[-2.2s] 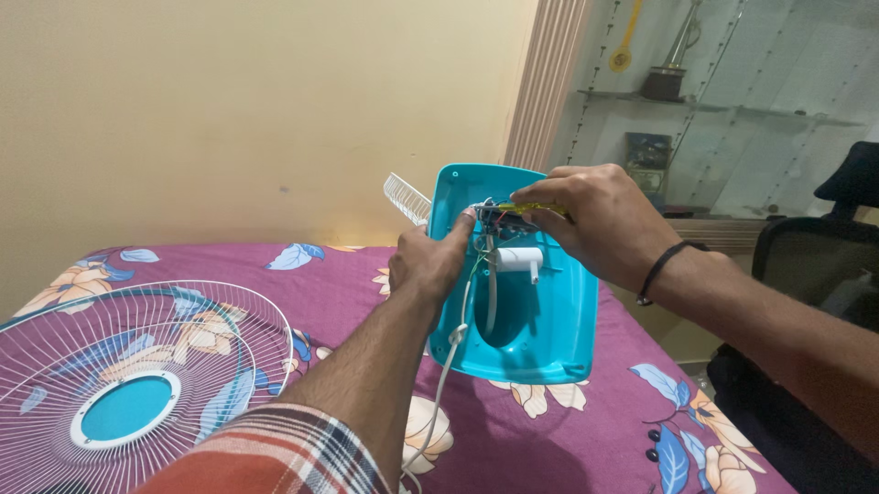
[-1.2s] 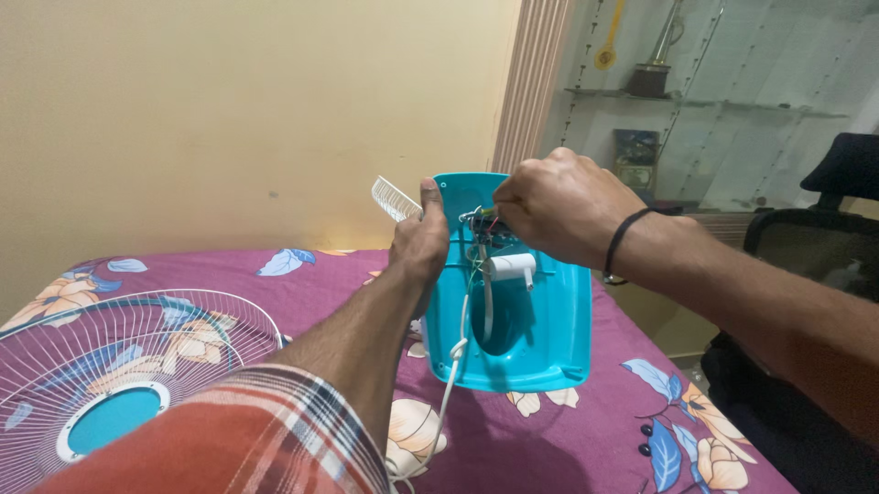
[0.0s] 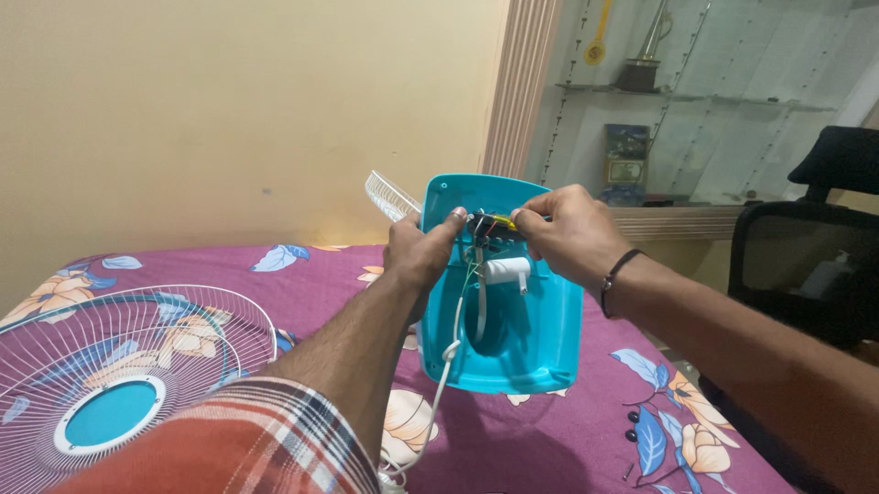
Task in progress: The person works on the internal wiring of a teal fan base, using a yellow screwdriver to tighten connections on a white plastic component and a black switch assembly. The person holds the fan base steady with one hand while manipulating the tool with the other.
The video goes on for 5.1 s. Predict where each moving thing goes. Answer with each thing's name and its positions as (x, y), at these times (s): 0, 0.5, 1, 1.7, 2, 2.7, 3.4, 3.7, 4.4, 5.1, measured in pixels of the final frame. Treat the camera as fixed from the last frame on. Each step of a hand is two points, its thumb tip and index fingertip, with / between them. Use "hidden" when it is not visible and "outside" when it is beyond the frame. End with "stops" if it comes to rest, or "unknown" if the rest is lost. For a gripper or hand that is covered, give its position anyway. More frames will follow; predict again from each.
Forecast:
yellow screwdriver: (505, 222) (530, 215) (512, 219) (507, 219) (504, 207) (489, 211) (546, 223) (523, 219) (517, 216) (508, 206)
right hand: (518, 214)/(524, 245) (530, 226)/(525, 196) (512, 226)/(505, 207) (511, 225)/(501, 207) (515, 210)/(505, 197) (501, 198)/(510, 212) (564, 223)/(562, 240) (530, 232)/(523, 207) (532, 233)/(516, 207) (523, 222)/(507, 193)

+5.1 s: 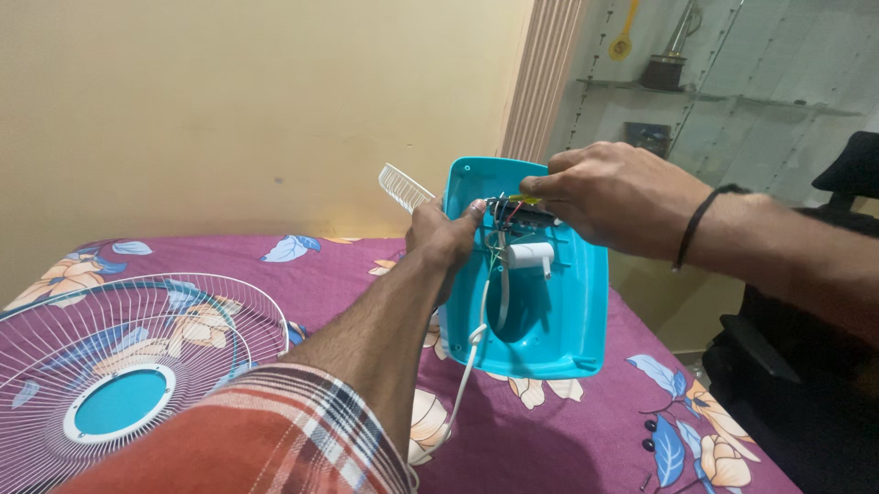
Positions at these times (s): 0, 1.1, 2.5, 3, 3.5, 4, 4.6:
yellow screwdriver: (529, 199) (540, 206) (544, 210) (541, 204) (528, 186) (539, 192) (556, 202)
right hand: (545, 215)/(528, 186) (552, 192)/(541, 220) (554, 227)/(543, 202) (547, 216)/(540, 198) (533, 187)/(537, 183) (542, 175)/(548, 207) (552, 212)/(546, 189)

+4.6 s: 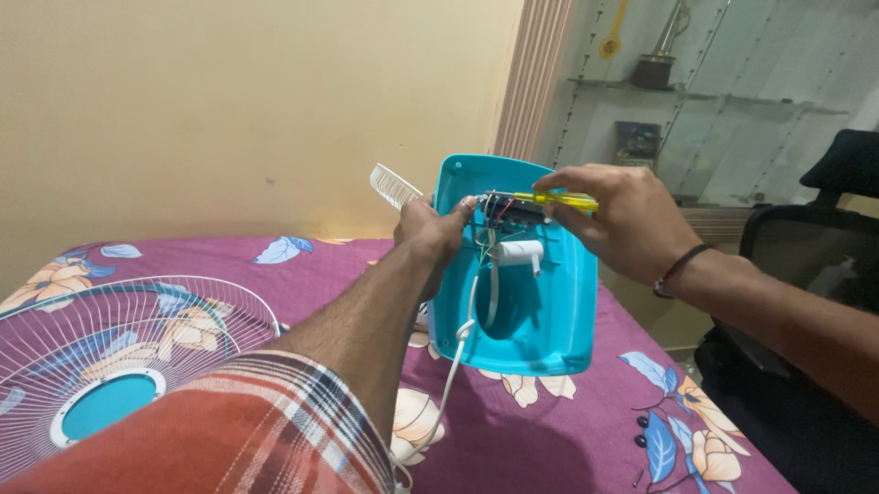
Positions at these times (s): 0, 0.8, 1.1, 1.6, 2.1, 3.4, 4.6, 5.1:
yellow screwdriver: (545, 199) (530, 195) (528, 188) (513, 180) (509, 189) (547, 201) (514, 199) (514, 191)
right hand: (541, 209)/(535, 186) (543, 209)/(528, 190) (541, 199)/(529, 184) (523, 190)/(507, 179) (518, 189)/(512, 186) (553, 212)/(539, 195) (537, 205)/(510, 190) (533, 184)/(521, 187)

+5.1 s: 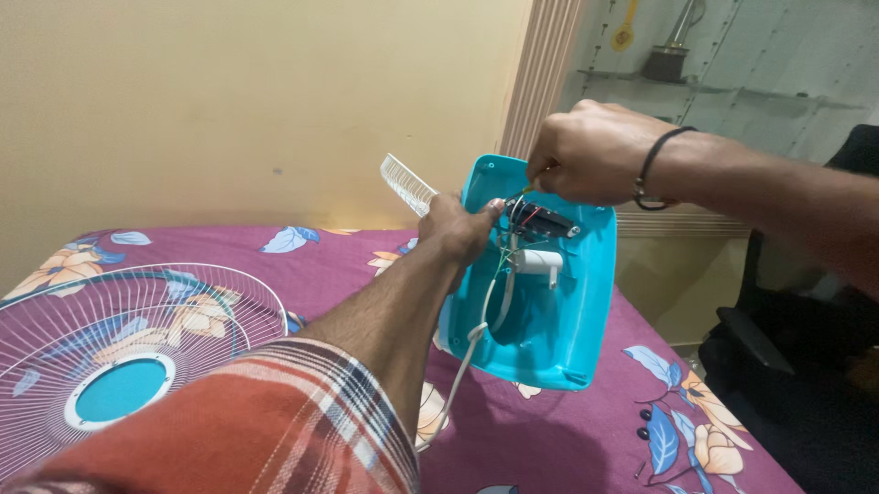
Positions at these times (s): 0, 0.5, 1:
yellow screwdriver: (530, 185) (538, 195) (546, 203)
right hand: (550, 179)/(537, 182) (549, 186)/(547, 190) (562, 201)/(552, 209)

